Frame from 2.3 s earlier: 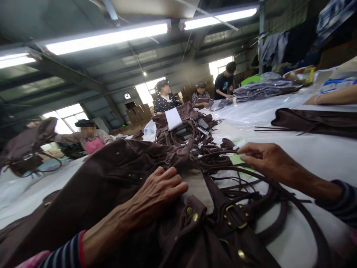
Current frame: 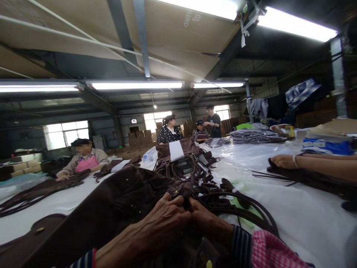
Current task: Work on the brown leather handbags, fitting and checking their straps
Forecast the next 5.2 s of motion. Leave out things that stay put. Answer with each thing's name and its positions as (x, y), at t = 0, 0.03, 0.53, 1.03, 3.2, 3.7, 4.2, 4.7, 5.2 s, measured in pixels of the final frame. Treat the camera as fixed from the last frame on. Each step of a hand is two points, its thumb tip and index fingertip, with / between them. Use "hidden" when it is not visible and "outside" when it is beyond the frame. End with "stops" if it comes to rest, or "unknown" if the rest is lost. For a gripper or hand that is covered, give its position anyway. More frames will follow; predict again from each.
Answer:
brown leather handbag with brass studs: (137, 220) (136, 220) (135, 220) (135, 219) (140, 217) (140, 215) (142, 216) (141, 214) (146, 227)
left hand: (185, 228)/(186, 229) (185, 229)/(185, 229) (182, 227)/(178, 228) unknown
right hand: (182, 221)/(175, 205) (182, 221)/(174, 205) (180, 220)/(184, 226) (183, 227)/(180, 231) (180, 227)/(179, 228) unknown

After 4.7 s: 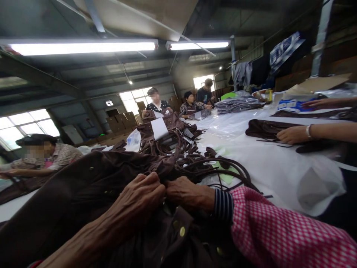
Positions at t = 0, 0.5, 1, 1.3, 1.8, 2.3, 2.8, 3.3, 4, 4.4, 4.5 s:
brown leather handbag with brass studs: (114, 201) (122, 212) (120, 212) (124, 213) (122, 218) (128, 215) (128, 214) (124, 216) (126, 219) (129, 217) (129, 216)
coiled brown strap with white band: hidden hidden hidden hidden hidden (212, 154) (220, 138) (204, 163) (213, 166) (220, 168) (221, 165)
right hand: (169, 201)/(167, 201) (238, 174)/(229, 174) (229, 179)/(229, 182) (232, 172)/(228, 174) (232, 174)/(227, 176) (216, 151)/(214, 150) (221, 138)/(220, 129) (219, 162)/(210, 155) (224, 176)/(220, 181) (242, 180)/(242, 186) (244, 180)/(243, 185)

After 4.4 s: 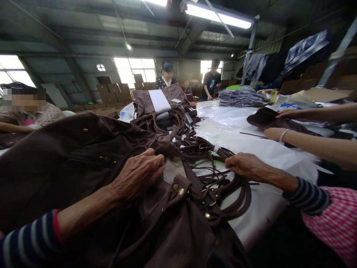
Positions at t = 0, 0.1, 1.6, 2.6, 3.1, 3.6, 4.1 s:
right hand: (232, 167)/(231, 171) (235, 167)/(233, 171) (229, 171)/(225, 172) (238, 169)/(235, 166) (243, 168)/(239, 167) (247, 172)/(251, 177) (248, 163)/(243, 163)

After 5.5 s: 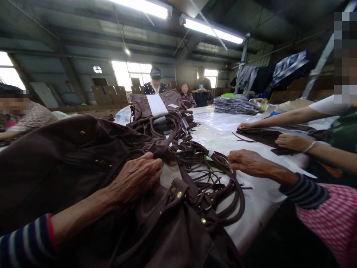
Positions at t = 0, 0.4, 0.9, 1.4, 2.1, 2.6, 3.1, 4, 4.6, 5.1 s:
brown leather handbag with brass studs: (122, 187) (120, 189) (123, 189) (121, 189) (121, 191) (121, 189) (120, 189) (120, 188) (119, 198) (114, 200)
coiled brown strap with white band: (210, 156) (210, 156) (210, 156) (210, 156) (196, 156) (192, 158) (210, 159) (208, 158) (197, 158) (185, 163)
left hand: (157, 170)/(153, 177) (158, 170)/(153, 178) (159, 171)/(153, 177) (158, 171)/(153, 178) (158, 171)/(153, 178) (157, 171)/(153, 178) (158, 172)/(153, 178) (156, 168)/(150, 173) (152, 168)/(149, 172) (150, 169)/(146, 172)
right hand: (230, 166)/(234, 169) (237, 167)/(245, 171) (234, 162)/(240, 167) (231, 160)/(231, 164) (208, 164)/(207, 166) (206, 167)/(205, 168) (230, 172)/(232, 175) (214, 170)/(207, 170) (211, 157)/(209, 159) (181, 180)/(185, 188)

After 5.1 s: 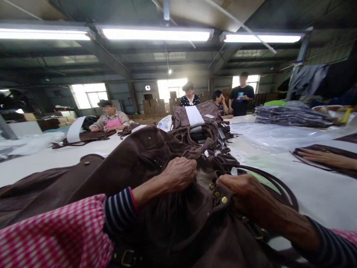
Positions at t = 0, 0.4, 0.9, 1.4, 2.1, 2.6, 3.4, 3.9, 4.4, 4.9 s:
brown leather handbag with brass studs: (168, 191) (170, 191) (171, 192) (169, 179) (168, 173) (173, 180) (173, 184) (175, 186) (175, 187) (178, 190)
left hand: (195, 172)/(191, 175) (196, 171)/(191, 175) (196, 173)/(191, 176) (194, 174)/(192, 176) (193, 175)/(198, 173) (207, 174)/(206, 174) (202, 181)/(206, 181) (206, 179)/(206, 181) (208, 174)/(206, 176) (210, 172)/(209, 174)
right hand: (226, 190)/(232, 199) (228, 195)/(233, 204) (223, 196)/(231, 204) (213, 193)/(215, 195) (200, 181)/(200, 177) (202, 181)/(201, 183) (206, 180)/(207, 184) (232, 186)/(231, 192) (215, 160)/(215, 166) (212, 166)/(211, 173)

